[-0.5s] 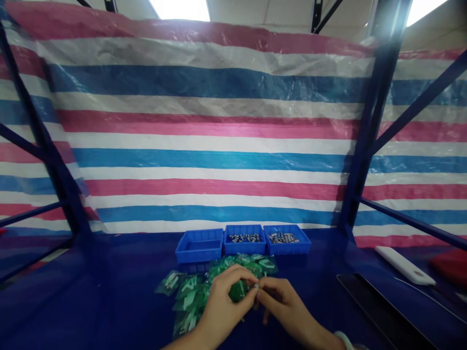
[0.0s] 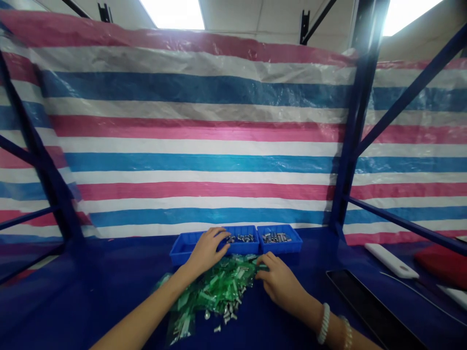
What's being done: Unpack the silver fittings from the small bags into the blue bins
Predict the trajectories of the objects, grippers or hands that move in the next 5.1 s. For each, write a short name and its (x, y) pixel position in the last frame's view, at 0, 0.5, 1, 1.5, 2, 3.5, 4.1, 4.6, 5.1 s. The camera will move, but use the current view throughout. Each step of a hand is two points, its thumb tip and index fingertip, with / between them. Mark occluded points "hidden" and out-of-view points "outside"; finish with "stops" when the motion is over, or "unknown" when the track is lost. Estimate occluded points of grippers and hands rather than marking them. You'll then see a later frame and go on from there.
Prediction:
small silver fitting: hidden hidden hidden (259, 275) (253, 284) hidden hidden hidden hidden
left hand: (229, 243)/(233, 234) (226, 253)/(233, 246) (221, 249)/(227, 239) (217, 250)/(220, 236) (256, 302)/(258, 287) (225, 301)/(229, 271) (227, 295)/(228, 274) (227, 287)/(229, 275) (223, 279)/(228, 270)
right hand: (266, 277)/(257, 281) (255, 278)/(256, 277) (255, 275)/(256, 274) (260, 273)/(258, 275) (255, 284)/(258, 286) (248, 264)/(244, 260) (245, 293)/(238, 296) (245, 305)/(230, 302) (248, 319)/(234, 301)

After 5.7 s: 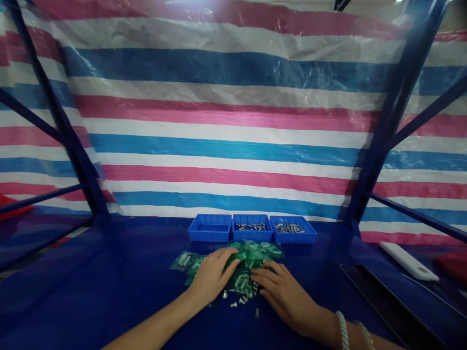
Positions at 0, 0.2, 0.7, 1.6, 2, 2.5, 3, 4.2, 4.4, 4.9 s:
small silver fitting: hidden hidden hidden (264, 262) (261, 279) (261, 276) hidden hidden hidden hidden
left hand: (238, 260)/(241, 254) (237, 260)/(241, 254) (239, 263)/(241, 255) (260, 270)/(256, 263) (263, 285)/(259, 279) (258, 278)/(267, 277) (249, 222)/(257, 216) (265, 262)/(267, 268) (266, 269)/(266, 266) (256, 221)/(258, 218)
right hand: (262, 292)/(246, 282) (243, 311)/(227, 297) (247, 315)/(239, 315) (264, 260)/(261, 256) (260, 281)/(259, 279) (263, 277)/(258, 284) (272, 261)/(266, 261) (269, 264)/(266, 267) (266, 263)/(263, 273) (269, 284)/(268, 282)

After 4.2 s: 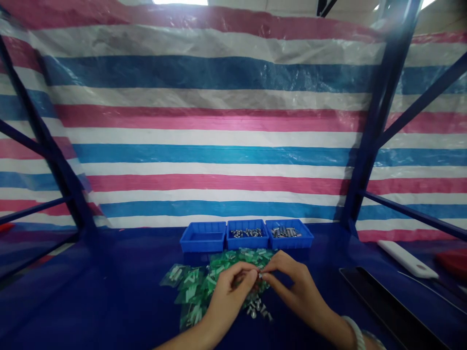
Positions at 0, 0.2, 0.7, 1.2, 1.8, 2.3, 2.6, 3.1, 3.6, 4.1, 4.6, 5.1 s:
small silver fitting: hidden hidden hidden (269, 286) (262, 274) (248, 227) hidden hidden hidden hidden hidden hidden
small silver fitting: hidden hidden hidden hidden hidden hidden hidden hidden (260, 285) (261, 277) (261, 265) hidden
left hand: (259, 273)/(261, 279) (260, 281)/(261, 277) (251, 227)/(252, 224) (254, 263)/(260, 259) (261, 275)/(263, 268) (247, 228)/(251, 226) (242, 250)/(251, 241) (242, 266)/(248, 259) (260, 288)/(261, 284) (261, 283)/(262, 275) (258, 261)/(261, 260) (239, 263)/(258, 249)
right hand: (263, 275)/(261, 278) (260, 274)/(258, 285) (264, 298)/(263, 295) (276, 295)/(270, 290) (265, 273)/(267, 275) (262, 282)/(261, 284) (266, 317)/(259, 310) (262, 313)/(258, 318) (268, 287)/(262, 285) (266, 279)/(263, 280) (263, 274)/(255, 268) (269, 311)/(258, 309)

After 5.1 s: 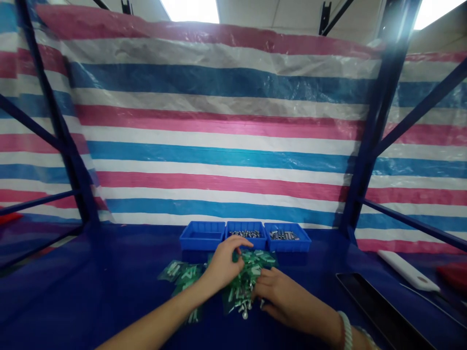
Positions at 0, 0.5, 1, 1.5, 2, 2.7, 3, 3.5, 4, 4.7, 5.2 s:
small silver fitting: hidden hidden hidden hidden hidden hidden hidden hidden (251, 305) (259, 272) (249, 229)
left hand: (236, 261)/(255, 248) (243, 290)/(256, 270) (256, 278)/(259, 273) (247, 231)/(254, 225) (239, 261)/(250, 260) (251, 276)/(256, 274) (255, 282)/(257, 277) (245, 238)/(252, 231) (235, 254)/(242, 250) (254, 282)/(257, 270) (248, 232)/(251, 229)
right hand: (263, 310)/(252, 307) (260, 277)/(256, 275) (258, 272)/(257, 281) (252, 283)/(251, 287) (249, 305)/(239, 317) (259, 278)/(254, 277) (258, 276)/(255, 281) (261, 289)/(249, 293) (254, 299)/(249, 308) (259, 267)/(261, 280) (262, 258)/(261, 268)

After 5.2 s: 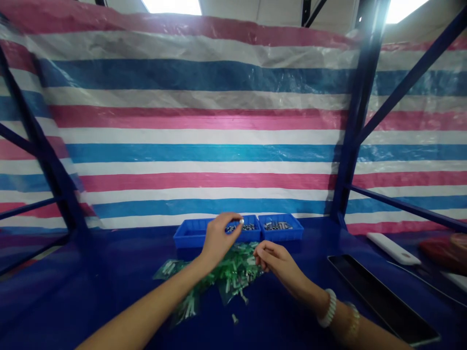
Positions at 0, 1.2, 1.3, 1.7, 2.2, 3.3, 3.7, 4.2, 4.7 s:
small silver fitting: hidden (249, 263) (249, 261) (250, 260) (247, 227) hidden hidden hidden hidden
small silver fitting: hidden hidden hidden hidden hidden hidden hidden (240, 294) (248, 285)
left hand: (240, 224)/(243, 221) (251, 266)/(248, 264) (250, 262)/(248, 263) (250, 264)/(245, 256) (244, 230)/(248, 225) (247, 282)/(247, 273) (246, 276)/(245, 276) (239, 231)/(247, 228) (235, 259)/(244, 259)
right hand: (254, 247)/(255, 257) (253, 267)/(249, 268) (253, 266)/(249, 267) (250, 260)/(253, 267) (246, 267)/(246, 272) (249, 275)/(249, 273) (247, 267)/(251, 283) (244, 300)/(241, 291) (252, 286)/(243, 283)

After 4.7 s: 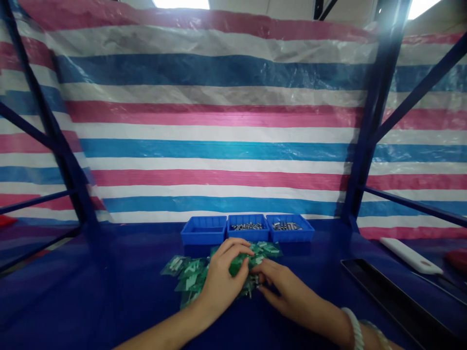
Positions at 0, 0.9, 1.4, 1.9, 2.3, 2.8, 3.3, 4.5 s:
small silver fitting: (258, 285) (259, 269) (252, 219) hidden hidden hidden hidden hidden
small silver fitting: hidden hidden hidden hidden hidden hidden (257, 278) (255, 257)
left hand: (245, 257)/(255, 257) (257, 274)/(259, 265) (250, 223)/(252, 221) (251, 269)/(248, 253) (233, 288)/(245, 273) (232, 269)/(240, 268) (235, 309)/(250, 288) (255, 254)/(255, 253)
right hand: (263, 286)/(253, 283) (260, 268)/(258, 269) (267, 246)/(264, 255) (264, 282)/(260, 282) (259, 285)/(256, 286) (249, 302)/(240, 297) (262, 278)/(256, 277) (260, 259)/(258, 273)

